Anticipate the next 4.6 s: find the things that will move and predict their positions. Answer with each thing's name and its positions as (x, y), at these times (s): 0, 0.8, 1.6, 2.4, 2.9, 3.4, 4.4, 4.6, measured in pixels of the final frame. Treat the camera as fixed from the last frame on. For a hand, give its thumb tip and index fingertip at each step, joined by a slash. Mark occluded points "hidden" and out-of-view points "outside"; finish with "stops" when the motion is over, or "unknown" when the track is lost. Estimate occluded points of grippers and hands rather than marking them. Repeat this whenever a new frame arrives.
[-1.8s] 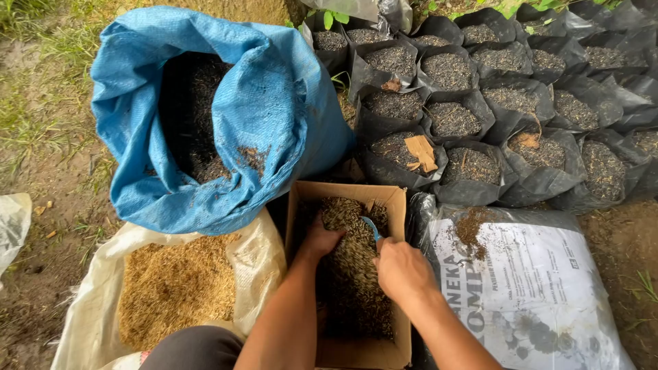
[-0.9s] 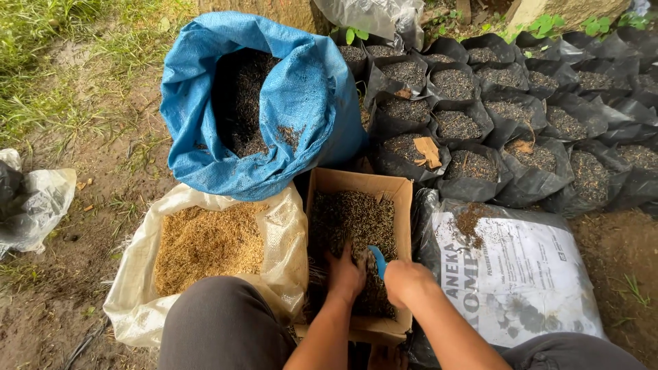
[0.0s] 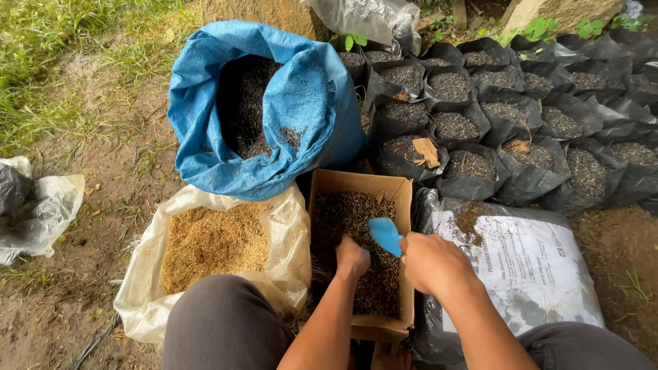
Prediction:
small blue garden trowel: (386, 235) (394, 246) (384, 245) (387, 223) (391, 235) (393, 234) (392, 251) (378, 287)
left hand: (364, 257)/(353, 256) (358, 241)/(353, 251) (375, 253)/(343, 248) (374, 225)/(346, 225) (347, 278)/(343, 269) (352, 285)/(343, 287) (351, 272)/(341, 278) (346, 265)/(338, 276)
right hand: (421, 261)/(412, 251) (421, 264)/(418, 268) (389, 258)/(397, 272) (399, 237)/(406, 240) (411, 255)/(412, 251) (417, 255)/(409, 266) (420, 261)/(419, 268) (404, 281)/(405, 283)

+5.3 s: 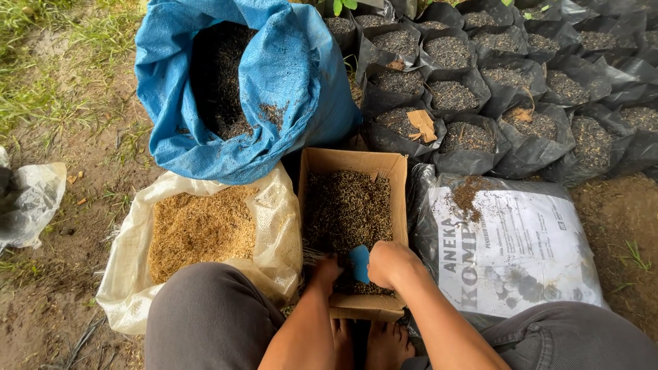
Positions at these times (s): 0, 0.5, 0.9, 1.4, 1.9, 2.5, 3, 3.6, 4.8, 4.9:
small blue garden trowel: (360, 263) (359, 263) (363, 272) (386, 238) (383, 241) (377, 201) (385, 216) (386, 208) (381, 216) (381, 217)
brown dry leaf-like scrap: hidden hidden hidden (359, 198) (371, 140) hidden hidden hidden hidden hidden
soil and rice husk mix: (349, 221) (347, 222) (355, 222) (356, 244) (364, 230) (351, 223) stops
left hand: (337, 251)/(340, 261) (309, 284)/(320, 275) (348, 232)/(337, 232) (348, 201)/(343, 202) (365, 165)/(364, 155) (365, 272)/(331, 223) (365, 247)/(365, 251) (380, 283)/(371, 237) (373, 275)/(365, 266) (373, 289)/(360, 264)
right hand: (381, 268)/(382, 275) (381, 273)/(384, 278) (390, 274)/(393, 280) (408, 250)/(414, 252) (401, 252)/(407, 248) (418, 229)/(400, 221) (422, 233)/(412, 238) (410, 228)/(404, 232) (406, 233)/(400, 238) (415, 237)/(398, 236)

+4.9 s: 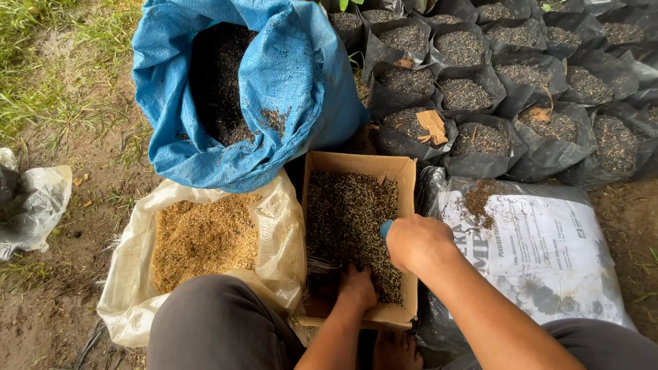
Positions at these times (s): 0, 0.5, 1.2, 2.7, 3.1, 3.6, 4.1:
small blue garden trowel: (386, 229) (388, 238) (382, 234) (390, 296) (393, 301) (379, 239) (383, 250)
left hand: (379, 295)/(365, 269) (390, 296)/(367, 277) (372, 300)/(365, 290) (363, 277)/(365, 281) (361, 278)/(364, 285) (388, 273)/(365, 272) (362, 265)/(350, 263)
right hand: (421, 252)/(404, 248) (420, 258)/(411, 254) (412, 247)/(408, 256) (412, 284)/(410, 282) (411, 289)/(405, 276) (407, 254)/(406, 260) (409, 266)/(411, 269)

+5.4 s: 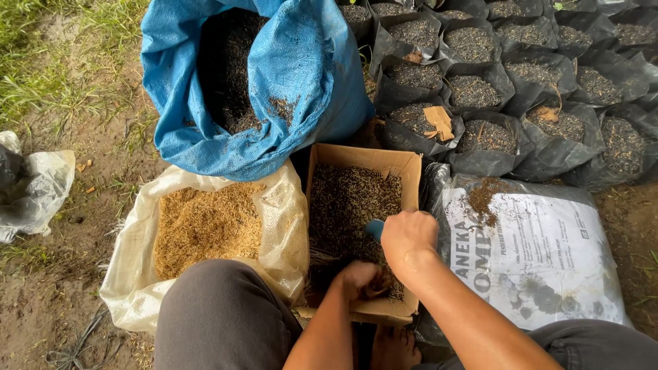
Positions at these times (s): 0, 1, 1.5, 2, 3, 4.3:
small blue garden trowel: (375, 229) (385, 243) (387, 228) (395, 288) (380, 219) (386, 189)
left hand: (377, 289)/(368, 282) (361, 228)/(360, 231) (347, 206)/(348, 204) (335, 264)/(348, 259) (365, 210)/(357, 208) (362, 185)/(330, 179)
right hand: (401, 228)/(403, 236) (412, 237)/(414, 249) (414, 225)/(417, 238) (404, 263)/(409, 269) (408, 203)/(406, 219) (394, 210)/(399, 201)

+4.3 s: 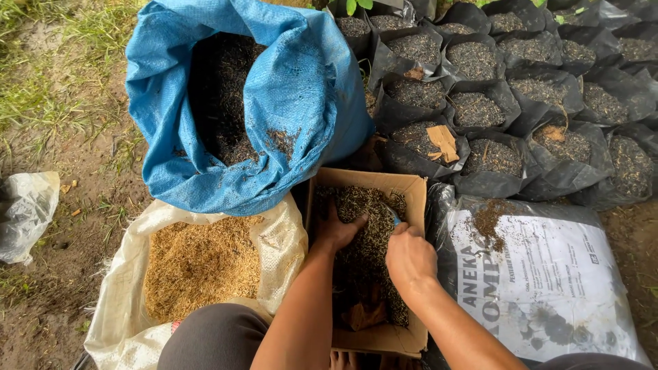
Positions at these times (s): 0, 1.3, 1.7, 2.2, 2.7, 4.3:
small blue garden trowel: (394, 218) (405, 221) (387, 228) (398, 214) (406, 213) (389, 268)
left hand: (368, 212)/(333, 203) (356, 202)/(328, 190) (353, 199)/(343, 207) (352, 199)/(340, 198) (366, 207)/(331, 194) (326, 284)/(357, 274)
right hand: (403, 241)/(408, 231) (415, 251)/(420, 233) (416, 249)/(403, 244) (431, 238)/(418, 227) (416, 245)/(424, 229) (411, 295)/(410, 299)

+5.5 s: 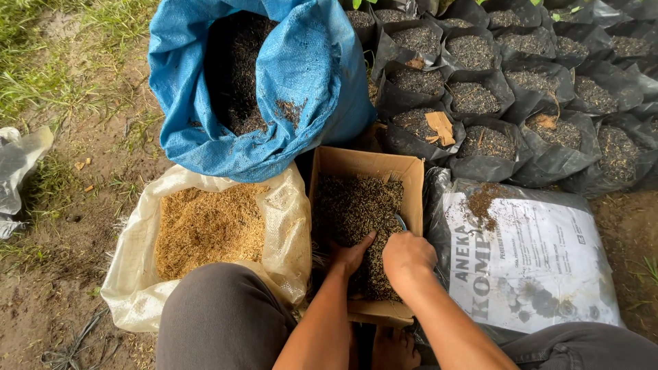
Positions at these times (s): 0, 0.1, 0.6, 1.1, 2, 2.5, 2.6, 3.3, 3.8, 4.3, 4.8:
small blue garden trowel: (401, 223) (398, 233) (397, 225) (393, 222) (394, 241) (390, 245) (391, 244) (392, 232) (393, 232) (405, 256) (400, 249)
left hand: (375, 229)/(354, 250) (376, 226)/(356, 245) (385, 230)/(358, 225) (381, 200)/(356, 215) (360, 252)/(359, 247) (373, 261)/(361, 238) (376, 244)/(363, 234) (375, 223)/(361, 235) (360, 223)/(347, 222) (401, 282)/(360, 267) (398, 293)/(357, 250)
right hand: (401, 248)/(404, 257) (402, 258)/(404, 265) (404, 262)/(405, 259) (407, 248)/(405, 242) (419, 281)/(415, 261) (412, 272)/(410, 266) (411, 272)/(409, 266) (416, 260)/(412, 253) (417, 262)/(413, 264) (426, 262)/(429, 274) (423, 261)/(427, 272)

